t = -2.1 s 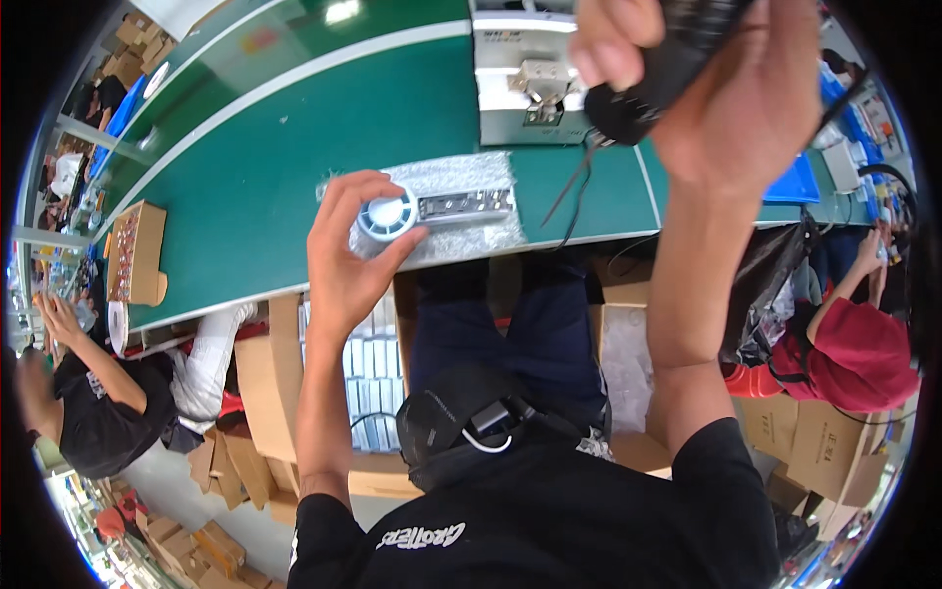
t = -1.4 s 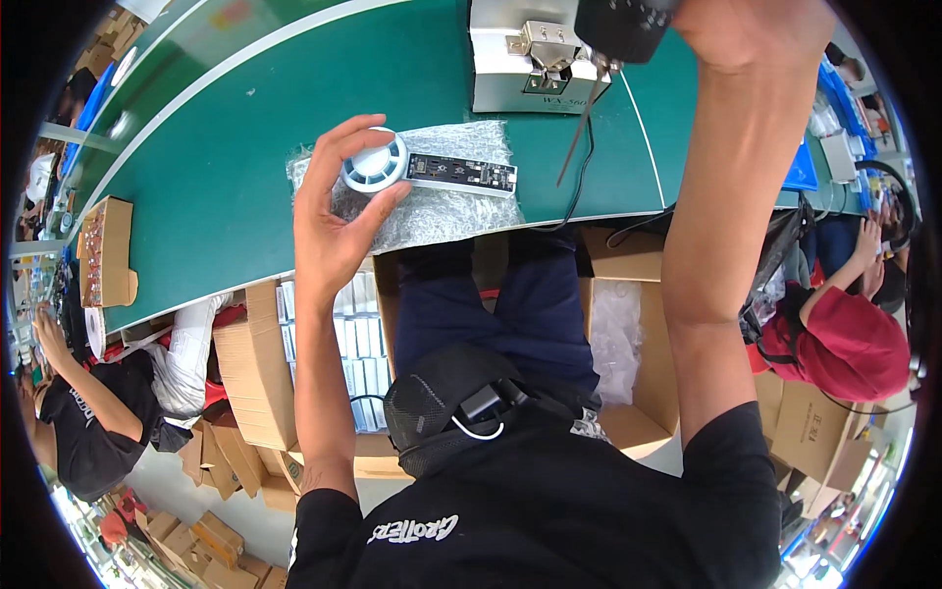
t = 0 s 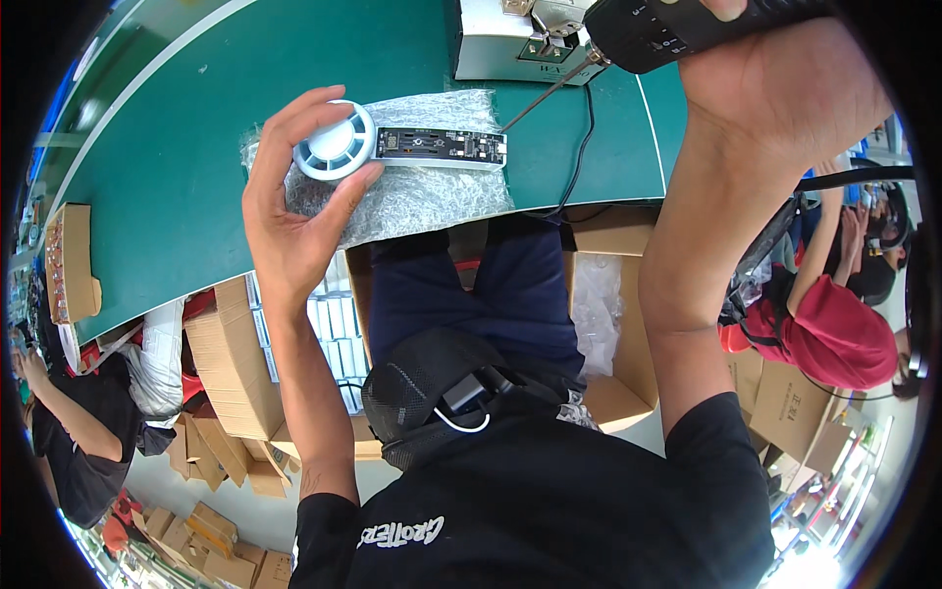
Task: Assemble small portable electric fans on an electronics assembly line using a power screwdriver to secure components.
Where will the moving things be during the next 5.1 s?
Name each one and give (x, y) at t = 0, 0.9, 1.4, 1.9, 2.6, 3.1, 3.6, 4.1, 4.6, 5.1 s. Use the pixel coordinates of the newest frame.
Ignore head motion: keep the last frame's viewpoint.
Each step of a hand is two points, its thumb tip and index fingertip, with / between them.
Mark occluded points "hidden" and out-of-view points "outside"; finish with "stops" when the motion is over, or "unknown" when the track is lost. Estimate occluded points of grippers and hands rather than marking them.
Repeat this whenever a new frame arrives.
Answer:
left hand: (375, 169)/(347, 111) (379, 169)/(351, 111) (380, 165)/(357, 109) (378, 162)/(352, 111) (376, 168)/(356, 110) (385, 163)/(362, 106) (390, 164)/(367, 107) (390, 166)/(366, 106) (386, 166)/(352, 101) (394, 165)/(357, 97)

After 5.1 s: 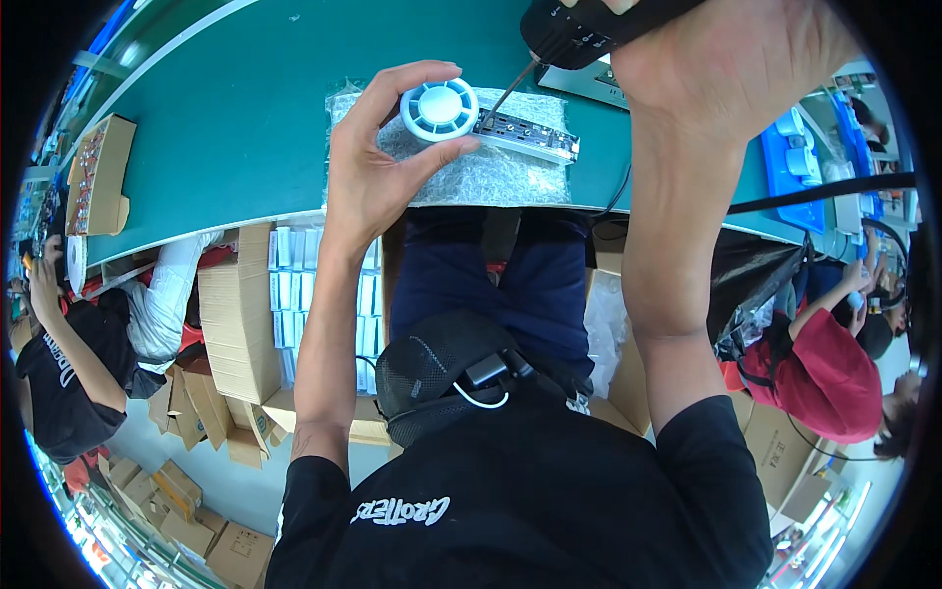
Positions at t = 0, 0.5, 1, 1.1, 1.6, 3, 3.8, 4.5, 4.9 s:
black electric screwdriver: hidden hidden (604, 6) (594, 14) outside (817, 42) (817, 69) (814, 49) (857, 131)
left hand: (473, 146)/(457, 79) (473, 141)/(458, 73) (473, 147)/(458, 79) (473, 148)/(457, 81) (472, 131)/(461, 63) (477, 148)/(472, 106) (476, 147)/(475, 112) (471, 147)/(465, 87) (402, 90)/(403, 45)

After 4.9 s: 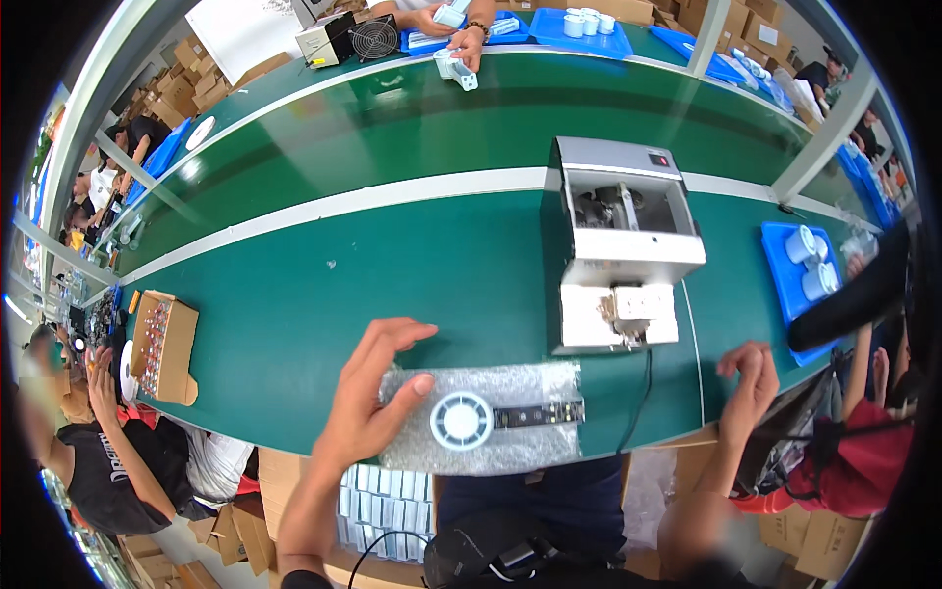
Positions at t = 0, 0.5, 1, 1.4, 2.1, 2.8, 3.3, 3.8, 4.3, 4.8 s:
light blue fan housing: (456, 68) (456, 68) (446, 69) (448, 71) (422, 170) (433, 86) (455, 52) (473, 86) (335, 427) (318, 499)
left hand: (432, 379)/(428, 330) (417, 227)/(422, 206) (444, 86)/(434, 45) (448, 86)/(433, 59) (430, 209)/(420, 119) (441, 88)/(433, 112) (460, 70)/(427, 65) (454, 101)/(444, 69) (391, 359)/(342, 290) (401, 423)/(340, 370)
right hand: (754, 347)/(737, 364) (777, 372)/(751, 385) (784, 386)/(756, 398) (777, 376)/(749, 387) (758, 347)/(734, 364) (744, 349)/(723, 374) (748, 361)/(725, 378) (735, 346)/(716, 367) (515, 450)/(533, 376) (361, 430)/(369, 379)

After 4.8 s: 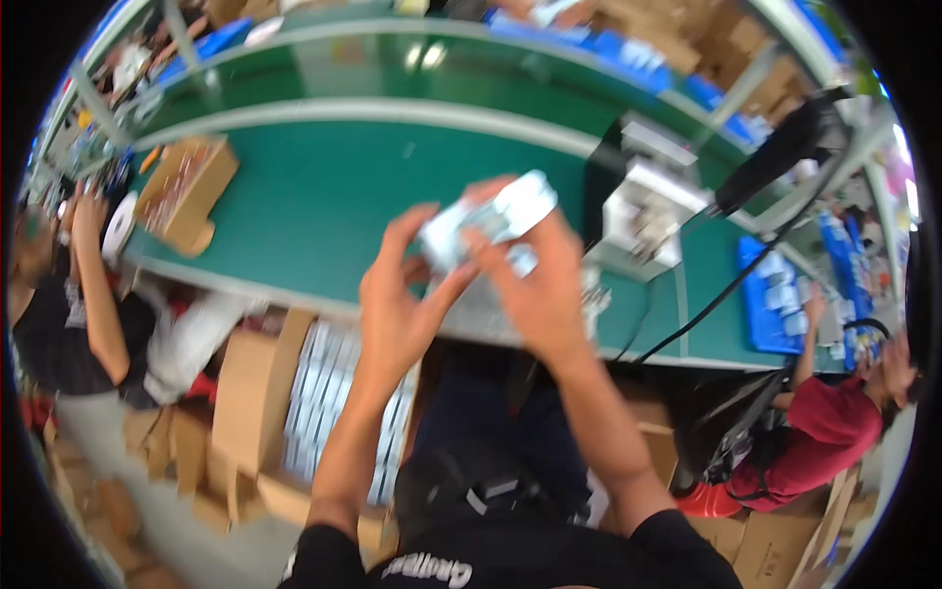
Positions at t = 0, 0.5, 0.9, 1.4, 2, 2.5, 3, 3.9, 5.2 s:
light blue fan housing: (483, 221) (486, 226) (524, 235) (550, 239) (556, 252) (551, 240) (439, 114) stops
left hand: (463, 270)/(426, 210) (481, 272)/(458, 209) (499, 264)/(470, 204) (525, 263)/(489, 189) (529, 277)/(499, 204) (522, 262)/(488, 196) (438, 145)/(414, 126) (433, 126)/(411, 116) (436, 133)/(415, 115)
right hand: (457, 240)/(476, 203) (472, 237)/(499, 194) (522, 254)/(535, 216) (539, 266)/(566, 208) (538, 273)/(573, 226) (533, 264)/(566, 211) (624, 304)/(649, 276) (656, 324)/(661, 317) (656, 325)/(659, 319)

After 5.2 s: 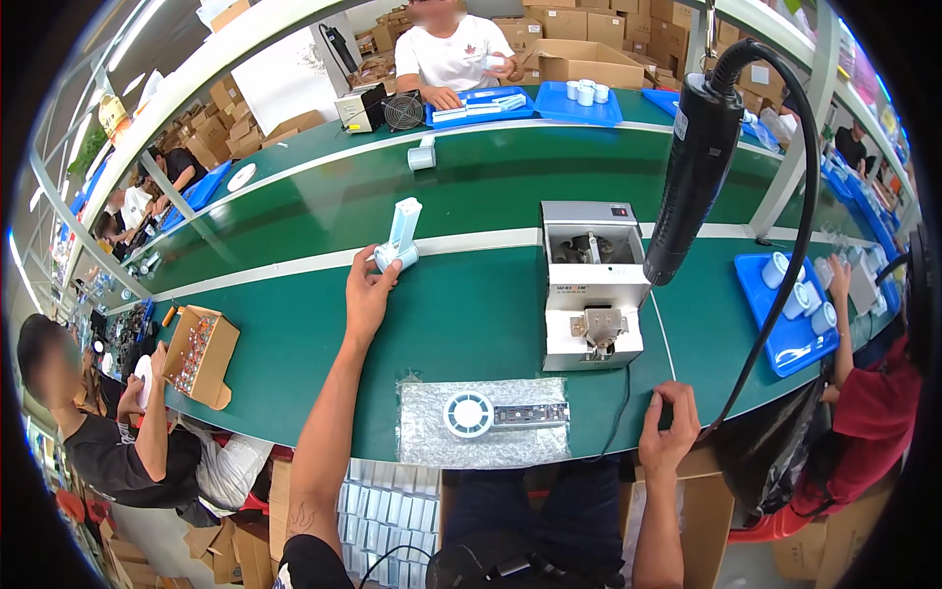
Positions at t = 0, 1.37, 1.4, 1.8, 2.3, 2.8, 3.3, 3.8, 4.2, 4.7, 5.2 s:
light blue fan housing: (399, 240) (417, 191) (418, 194) (396, 322) (410, 447) (430, 439) (446, 436) (425, 362) (457, 282) (469, 258) (468, 305)
light blue fan housing: (422, 153) (405, 156) (412, 156) (392, 202) (492, 441) (511, 461) (495, 409) (458, 243) (450, 177) (465, 148) (461, 116)
left hand: (397, 262)/(378, 246) (411, 162)/(392, 169) (413, 162)/(394, 171) (393, 248)/(383, 216) (458, 404)/(409, 370) (467, 413)/(386, 354) (466, 403)/(395, 317) (440, 288)/(435, 258) (442, 215)/(449, 222) (447, 161)/(456, 155) (442, 122)/(462, 123)
right hand: (659, 397)/(660, 391) (665, 415)/(665, 410) (666, 413)/(665, 407) (653, 409)/(651, 403) (501, 434)/(509, 354) (464, 448)/(510, 390) (478, 423)/(508, 367) (435, 335)/(428, 275) (440, 232)/(450, 203) (476, 297)/(486, 261) (480, 348)/(489, 297)

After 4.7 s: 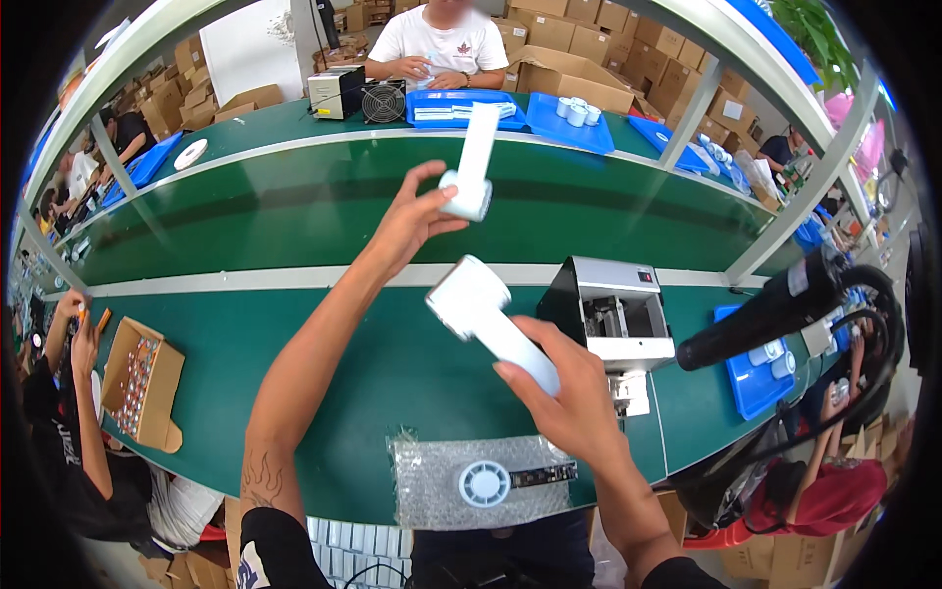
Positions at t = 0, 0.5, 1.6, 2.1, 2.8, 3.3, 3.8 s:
light blue fan housing: (490, 321) (481, 371) (477, 363) (462, 357) (307, 267) (363, 288) (382, 302)
light blue fan housing: (471, 169) (453, 122) (472, 142) (466, 158) stops
left hand: (449, 183)/(453, 173) (432, 126)/(453, 130) (471, 154)/(452, 151) (470, 178)/(469, 180) (335, 281)/(325, 245) (398, 324)/(379, 282) (410, 333)/(395, 293)
right hand: (499, 369)/(509, 326) (497, 422)/(508, 367) (495, 408)/(499, 359) (495, 398)/(496, 343) (605, 436)/(617, 416) (608, 427)/(606, 427) (607, 430)/(607, 430)

